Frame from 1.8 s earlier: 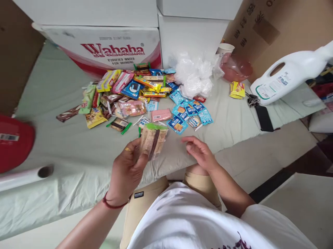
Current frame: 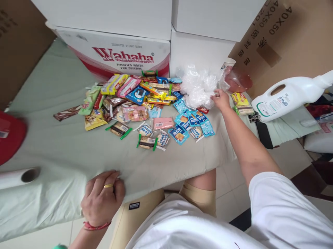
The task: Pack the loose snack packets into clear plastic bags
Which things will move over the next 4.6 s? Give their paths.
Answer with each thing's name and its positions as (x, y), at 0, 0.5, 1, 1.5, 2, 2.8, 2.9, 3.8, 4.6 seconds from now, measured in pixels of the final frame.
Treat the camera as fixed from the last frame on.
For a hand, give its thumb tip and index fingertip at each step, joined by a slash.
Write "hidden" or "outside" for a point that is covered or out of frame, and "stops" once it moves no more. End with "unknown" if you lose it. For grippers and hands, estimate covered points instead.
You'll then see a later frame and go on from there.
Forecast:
clear plastic bag: hidden (219, 123) (175, 154) (180, 176) (159, 173) (169, 169) (168, 171) (168, 173) (174, 161)
left hand: (118, 180)/(122, 173) (144, 175)/(148, 171) (162, 160)/(160, 161) (175, 177)/(174, 179) (134, 165)/(137, 168) (163, 179)/(168, 169) (168, 184)/(172, 171) (183, 183)/(174, 189) (158, 182)/(158, 185)
right hand: (212, 98)/(213, 93) (216, 122)/(220, 123) (188, 158)/(190, 155) (182, 161)/(182, 160) (202, 156)/(200, 154) (177, 158)/(178, 157) (177, 159)/(178, 158) (180, 157)/(179, 158) (187, 155)/(191, 156)

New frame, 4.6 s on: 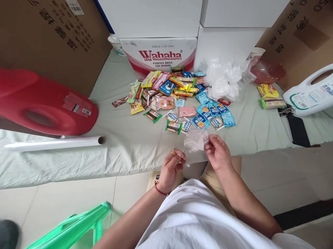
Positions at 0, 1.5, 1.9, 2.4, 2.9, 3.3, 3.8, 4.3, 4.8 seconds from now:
clear plastic bag: (196, 140) (183, 153) (186, 154) (187, 153) (198, 158) (192, 155) (182, 155) (178, 157) (193, 157)
left hand: (183, 153)/(183, 158) (179, 143)/(180, 151) (181, 150)/(176, 155) (188, 150)/(181, 147) (187, 146)/(189, 152) (187, 146)/(184, 151) (156, 147)/(152, 150) (159, 151)/(156, 153) (175, 185)/(168, 188)
right hand: (209, 135)/(212, 139) (190, 151)/(185, 149) (193, 153)/(194, 146) (193, 152)/(190, 151) (204, 145)/(204, 150) (197, 152)/(199, 149) (208, 149)/(209, 150) (193, 148)/(188, 146) (204, 141)/(201, 140)

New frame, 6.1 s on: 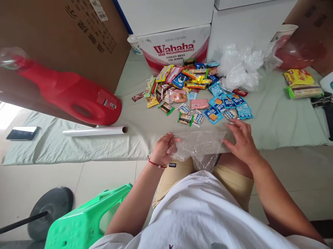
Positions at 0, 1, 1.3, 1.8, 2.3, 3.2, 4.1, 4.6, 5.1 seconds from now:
clear plastic bag: (200, 146) (210, 143) (207, 142) (203, 143) (207, 142) (206, 138) (194, 141) (201, 143) (202, 145)
flat pink snack packet: (199, 104) (199, 104) (199, 104) (199, 104) (198, 103) (179, 96) (196, 134) (198, 130) (198, 130)
pink and orange snack packet: (178, 96) (178, 96) (178, 96) (178, 96) (178, 96) (178, 96) (194, 135) stops
left hand: (174, 131)/(172, 138) (196, 145)/(197, 137) (193, 149)/(198, 139) (181, 132)/(184, 124) (183, 134)/(187, 123) (185, 135)/(187, 118) (183, 139)/(186, 118) (182, 141)/(185, 117) (189, 123)/(184, 110)
right hand: (222, 139)/(223, 125) (232, 126)/(236, 118) (208, 123)/(208, 122) (225, 126)/(225, 127) (205, 108)/(201, 100) (184, 98)/(182, 92) (200, 137)/(197, 129) (197, 170)/(197, 165) (182, 181)/(184, 179)

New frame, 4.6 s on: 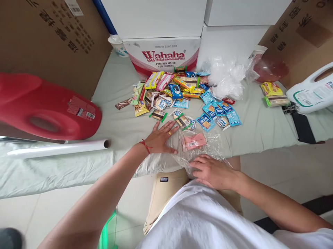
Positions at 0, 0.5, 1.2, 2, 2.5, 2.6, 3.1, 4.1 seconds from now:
clear plastic bag: (198, 152) (199, 155) (199, 151) (186, 152) (189, 154) (189, 153) (194, 152) (198, 152)
flat pink snack packet: (196, 140) (196, 140) (196, 140) (188, 144) (192, 150) (191, 149) (195, 146) (196, 145)
pink and orange snack packet: (193, 145) (193, 145) (193, 145) (187, 146) (191, 153) (190, 152) (194, 151) (193, 149)
left hand: (177, 151)/(179, 126) (183, 132)/(178, 118) (171, 144)/(182, 126) (167, 147)/(171, 148) (170, 149)/(171, 150) (168, 148)/(171, 144) (170, 139)/(165, 126) (184, 159)/(192, 150)
right hand: (196, 182)/(195, 176) (181, 198)/(182, 194) (182, 173)/(176, 170) (194, 147)/(187, 140) (198, 151)/(189, 145) (198, 154)/(188, 144) (198, 125)/(192, 119) (207, 181)/(202, 167)

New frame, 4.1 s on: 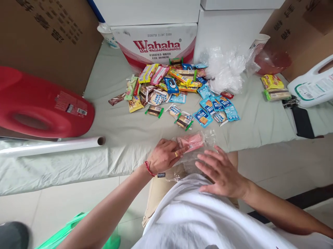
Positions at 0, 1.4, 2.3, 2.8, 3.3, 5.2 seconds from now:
clear plastic bag: (194, 149) (186, 143) (198, 144) (202, 144) (186, 138) (257, 84)
flat pink snack packet: (193, 141) (191, 144) (193, 144) (195, 144) hidden (257, 84)
left hand: (180, 156)/(188, 147) (170, 143)/(166, 142) (190, 138)/(192, 139) (199, 149)/(195, 145) (198, 149)/(198, 145) (143, 157)/(147, 152)
right hand: (203, 177)/(198, 164) (194, 136)/(194, 137) (199, 143)/(191, 144) (214, 136)/(214, 134) (194, 137)/(192, 141) (258, 77)/(260, 81)

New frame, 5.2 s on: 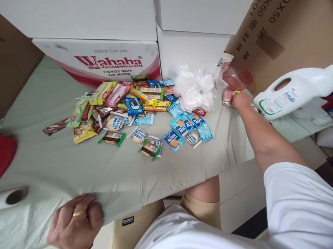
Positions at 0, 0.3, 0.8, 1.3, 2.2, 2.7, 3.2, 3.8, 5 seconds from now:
clear plastic bag: hidden hidden (189, 100) (201, 103) (144, 167) (156, 175) (157, 182) (186, 173) (175, 188)
left hand: (93, 206)/(99, 198) (93, 203)/(97, 198) (93, 200)/(95, 198) (92, 200)/(96, 197) (142, 187)/(145, 180) (145, 185)/(145, 182) (144, 174)/(150, 173) (168, 180)/(160, 178) (164, 177)/(159, 181)
right hand: (228, 93)/(230, 97) (228, 89)/(224, 89) (188, 94)/(186, 92) (211, 104)/(217, 107) (155, 168)/(165, 165) (169, 170)/(171, 168) (179, 180)/(178, 178) (205, 171)/(207, 169) (200, 170)/(195, 163)

